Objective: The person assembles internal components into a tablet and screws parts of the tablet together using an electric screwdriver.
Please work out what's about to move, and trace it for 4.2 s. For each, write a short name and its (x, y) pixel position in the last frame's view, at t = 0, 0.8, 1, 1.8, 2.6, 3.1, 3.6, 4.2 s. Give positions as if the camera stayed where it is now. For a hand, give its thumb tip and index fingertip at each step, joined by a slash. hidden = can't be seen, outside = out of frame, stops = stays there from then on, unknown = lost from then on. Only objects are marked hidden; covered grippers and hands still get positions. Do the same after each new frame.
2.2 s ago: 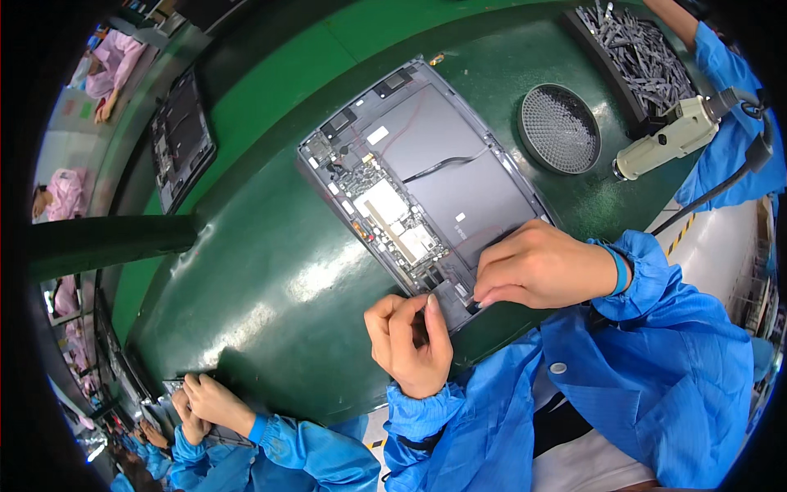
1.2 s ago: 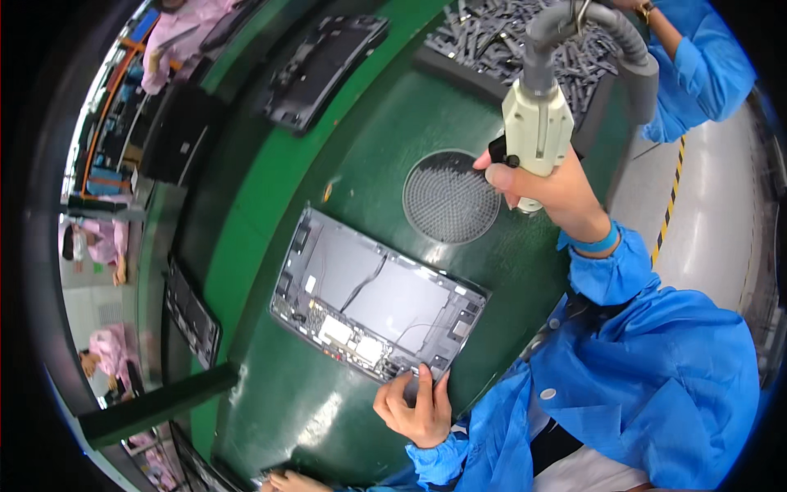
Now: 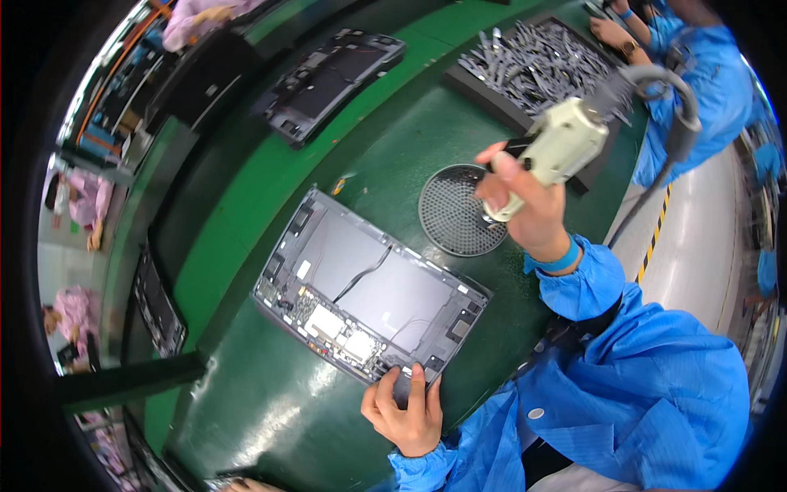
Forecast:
cream electric screwdriver: (553, 154) (490, 353) (489, 371) (581, 164) (558, 165) (593, 216) (468, 379) (494, 382)
left hand: (432, 383)/(419, 370) (441, 369)/(425, 354) (440, 373)/(424, 358) (437, 381)/(426, 366) (435, 383)/(424, 366) (432, 382)/(404, 373) stops
right hand: (499, 159)/(483, 156) (463, 395)/(426, 348) (460, 408)/(426, 362) (536, 165)/(509, 167) (507, 170)/(488, 170) (570, 220)/(512, 218) (426, 423)/(400, 379) (422, 427)/(415, 398)

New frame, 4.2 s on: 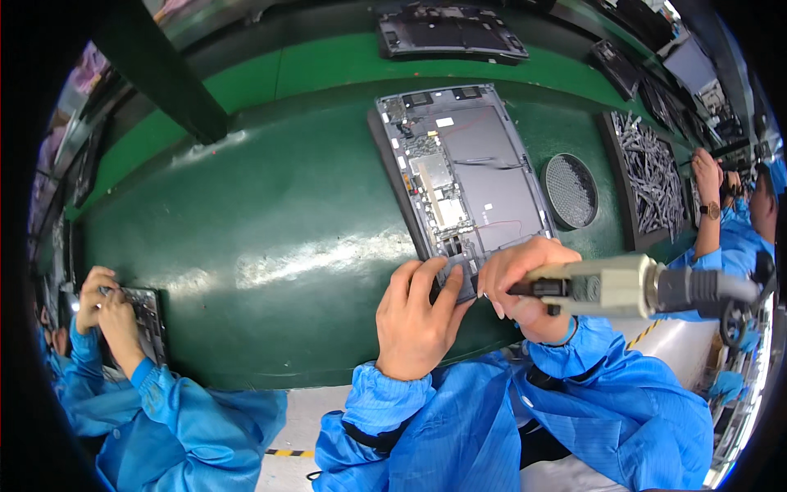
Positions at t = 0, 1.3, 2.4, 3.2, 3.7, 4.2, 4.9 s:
cream electric screwdriver: (596, 287) (658, 202) stops
open gray tablet chassis: (465, 191) (489, 164) hidden (473, 1) stops
open gray tablet chassis: (451, 33) (451, 33) (424, 17) (454, 202) (456, 196) stops
small black module with white label: hidden hidden hidden hidden (444, 213) (480, 294) (464, 297)
left hand: (460, 302)/(456, 272) (400, 203)/(385, 220) (368, 29)/(368, 39) (417, 305)/(410, 315) (419, 274)/(417, 247) (435, 293)/(434, 271) (449, 314)/(448, 303)
right hand: (499, 312)/(501, 281) (524, 243)/(505, 236) (443, 65)/(422, 70) (510, 192)/(515, 155) (457, 231)/(450, 210) (495, 304)/(494, 292) (511, 244)/(515, 238)

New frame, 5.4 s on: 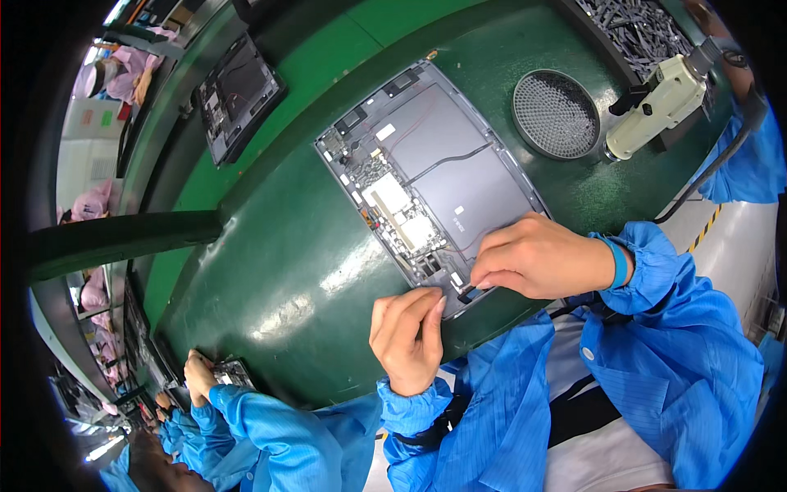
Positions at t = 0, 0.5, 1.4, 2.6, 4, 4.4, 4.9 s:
cream electric screwdriver: (658, 106) (658, 106) (648, 104) (640, 104) (576, 239) (591, 239) (659, 107)
small black module with white label: (465, 289) hidden hidden hidden (490, 260) (490, 260) hidden
left hand: (438, 301)/(437, 296) (466, 304)/(462, 282) (463, 300)/(458, 282) (473, 292)/(467, 273) (486, 284)/(478, 262) (483, 281)/(476, 260) (474, 295)/(469, 275)
right hand: (489, 286)/(484, 279) (512, 271)/(511, 263) (625, 90)/(582, 86) (626, 90)/(580, 86) (593, 277)/(508, 240) (604, 285)/(516, 238) (647, 99)/(597, 87)

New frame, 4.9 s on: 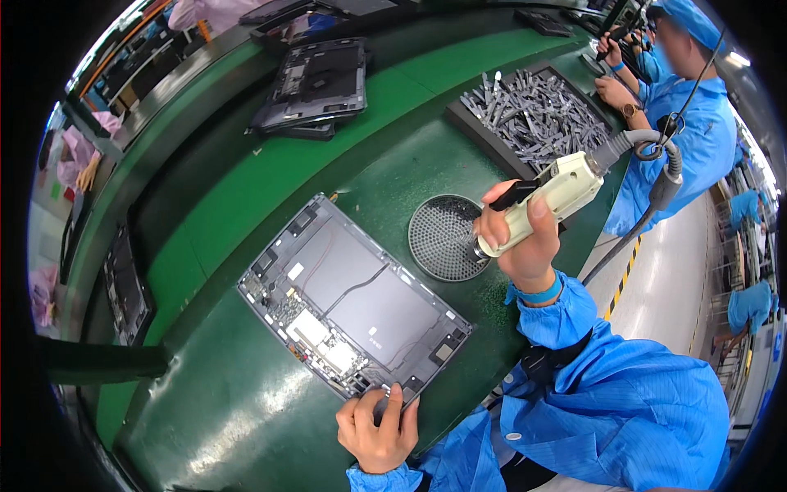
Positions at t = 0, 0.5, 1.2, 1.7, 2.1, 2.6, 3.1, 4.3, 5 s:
cream electric screwdriver: (550, 199) (542, 194) (557, 257) (377, 467) (371, 477) (435, 433) (558, 208) (537, 204) (537, 204)
open gray tablet chassis: (354, 305) (354, 305) (354, 305) (354, 305) (354, 305) (354, 305) (354, 305) (375, 296) (261, 175)
open gray tablet chassis: (314, 84) (314, 84) (314, 84) (314, 84) (314, 84) (314, 84) (314, 84) (260, 123) (172, 264)
open gray tablet chassis: (305, 128) (305, 128) (305, 128) (305, 128) (305, 128) (305, 128) (305, 128) hidden (158, 298)
left hand: (409, 404)/(399, 391) (409, 404)/(397, 391) (404, 404)/(382, 393) (407, 400)/(386, 389) (404, 398)/(385, 388) (404, 397)/(385, 388) (363, 387)/(333, 382) (234, 157)/(233, 177) (173, 379)/(166, 349)
right hand: (537, 196)/(487, 196) (528, 194)/(485, 195) (599, 226)/(510, 221) (463, 436)/(389, 401) (424, 464)/(386, 407) (452, 397)/(397, 372) (531, 216)/(547, 191) (424, 330)/(429, 327) (294, 202)/(296, 211)

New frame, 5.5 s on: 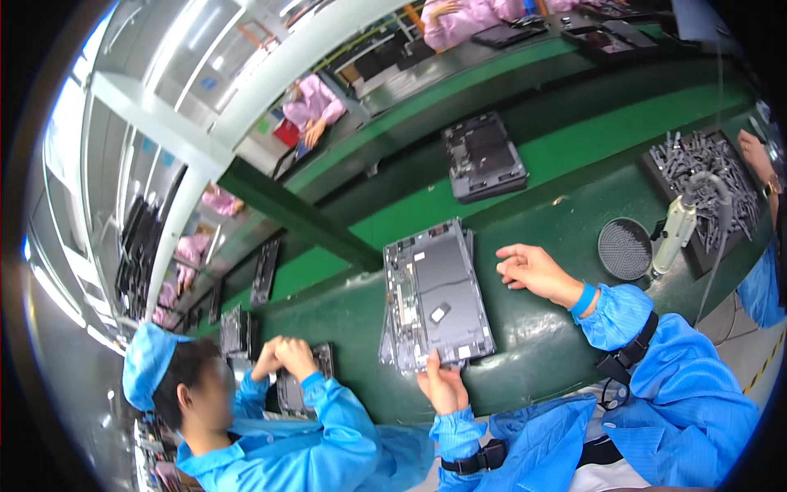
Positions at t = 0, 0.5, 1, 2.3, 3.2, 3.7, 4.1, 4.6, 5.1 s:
cream electric screwdriver: (674, 234) (674, 234) (674, 234) (674, 234) (674, 234) (674, 234) (674, 234) (694, 222) (683, 209)
open gray tablet chassis: (437, 295) (431, 299) (519, 279) (554, 283) stops
small black module with white label: (439, 312) (439, 312) (439, 312) hidden (556, 340) (557, 344) (569, 344) stops
left hand: (431, 353)/(424, 342) (414, 368)/(388, 362) (481, 361)/(459, 345) (535, 353)/(532, 343) (549, 355)/(544, 348) (555, 370)/(554, 351) (549, 372)/(552, 355) (543, 372)/(548, 355) (549, 375)/(548, 361)
right hand: (499, 266)/(497, 257) (466, 313)/(475, 302) (565, 293)/(558, 294) (590, 348)/(588, 340) (568, 350)/(569, 340) (575, 351)/(576, 348) (675, 262)/(684, 249) (673, 217)/(666, 210) (651, 211)/(644, 211)

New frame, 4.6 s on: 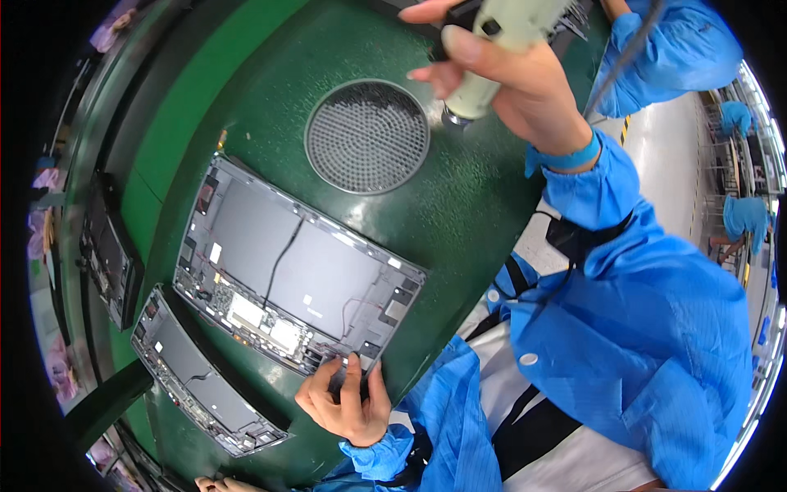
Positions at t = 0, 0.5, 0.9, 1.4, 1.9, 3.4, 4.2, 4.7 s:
cream electric screwdriver: (504, 43) (457, 15) (434, 14) (425, 21) (460, 72) (509, 15) (447, 48) (437, 149)
left hand: (369, 367)/(355, 360) (378, 367)/(361, 362) (379, 366)/(362, 360) (380, 365)/(362, 359) (382, 353)/(363, 346) (372, 350)/(356, 344) (369, 358)/(352, 351) (370, 362)/(344, 353)
right hand: (441, 49)/(417, 42) (361, 68)/(353, 73) (362, 62)/(357, 60) (354, 76)/(353, 73) (486, 11)/(393, 39) (415, 55)/(393, 53) (352, 112)/(360, 101) (392, 163)/(354, 156)

